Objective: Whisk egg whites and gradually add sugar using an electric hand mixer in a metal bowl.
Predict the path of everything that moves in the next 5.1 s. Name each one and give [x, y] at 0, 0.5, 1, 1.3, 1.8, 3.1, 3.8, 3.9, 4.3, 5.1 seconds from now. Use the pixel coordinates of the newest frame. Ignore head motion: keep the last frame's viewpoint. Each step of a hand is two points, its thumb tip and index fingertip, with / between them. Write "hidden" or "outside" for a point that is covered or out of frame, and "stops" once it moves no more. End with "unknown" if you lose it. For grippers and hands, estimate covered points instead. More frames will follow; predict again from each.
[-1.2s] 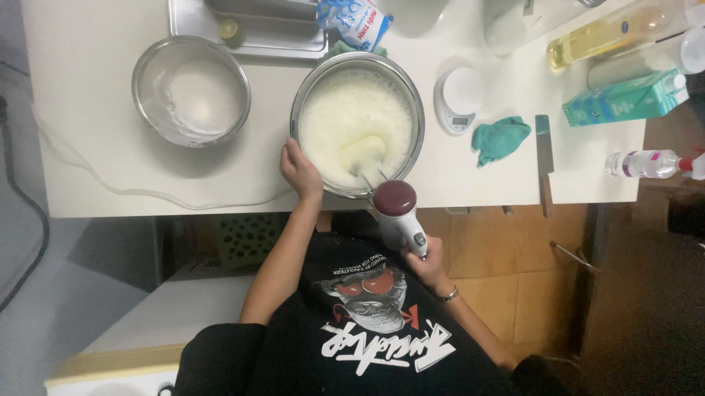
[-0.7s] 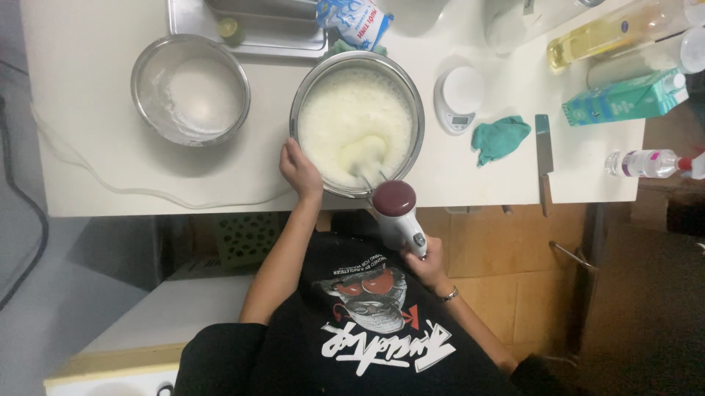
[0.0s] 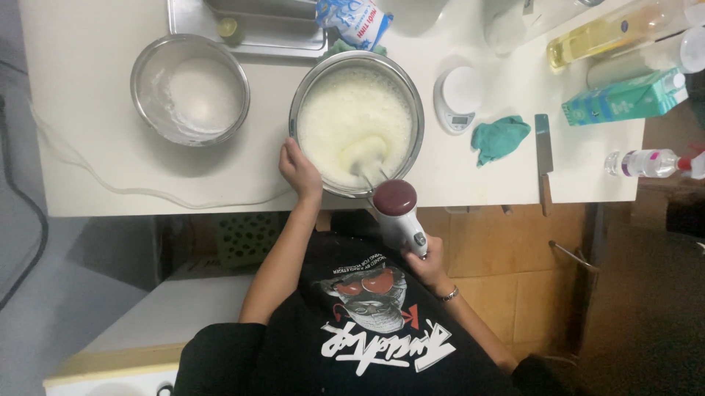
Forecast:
white and maroon electric hand mixer: [400, 218] [400, 217] [400, 218] [400, 218] [400, 218] [401, 205] [400, 195] [400, 197] [398, 206] [375, 132]
left hand: [288, 139]/[304, 152] [287, 139]/[304, 155] [289, 139]/[305, 152] [288, 139]/[305, 153] [288, 139]/[305, 153] [290, 140]/[306, 154] [288, 141]/[306, 150] [287, 141]/[305, 151] [278, 139]/[294, 143] [197, 164]/[206, 155]
right hand: [409, 252]/[409, 251] [408, 251]/[409, 249] [408, 251]/[409, 249] [409, 252]/[408, 250] [409, 252]/[408, 250] [409, 240]/[410, 240] [407, 230]/[408, 235] [407, 232]/[409, 236] [409, 240]/[408, 239] [384, 142]/[384, 148]

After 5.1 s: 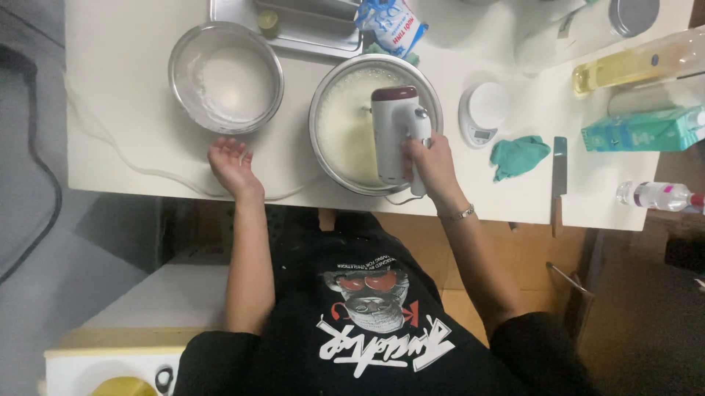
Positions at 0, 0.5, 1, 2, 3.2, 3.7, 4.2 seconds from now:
white and maroon electric hand mixer: [399, 134] [373, 138] [389, 177] [421, 126] [383, 173] [421, 182] [421, 184]
smaller metal bowl of sugar: [226, 78] [226, 78] [225, 83] [226, 93] [222, 96] [309, 76] [324, 89]
left hand: [213, 148]/[222, 140] [215, 141]/[220, 137] [211, 135]/[223, 126] [205, 142]/[219, 131] [197, 149]/[202, 133] [282, 145]/[276, 144] [297, 148]/[291, 150]
right hand: [407, 145]/[406, 151] [377, 141]/[378, 144] [392, 183]/[397, 190] [430, 123]/[432, 133] [390, 185]/[393, 189] [426, 191]/[426, 195] [427, 194]/[425, 196]

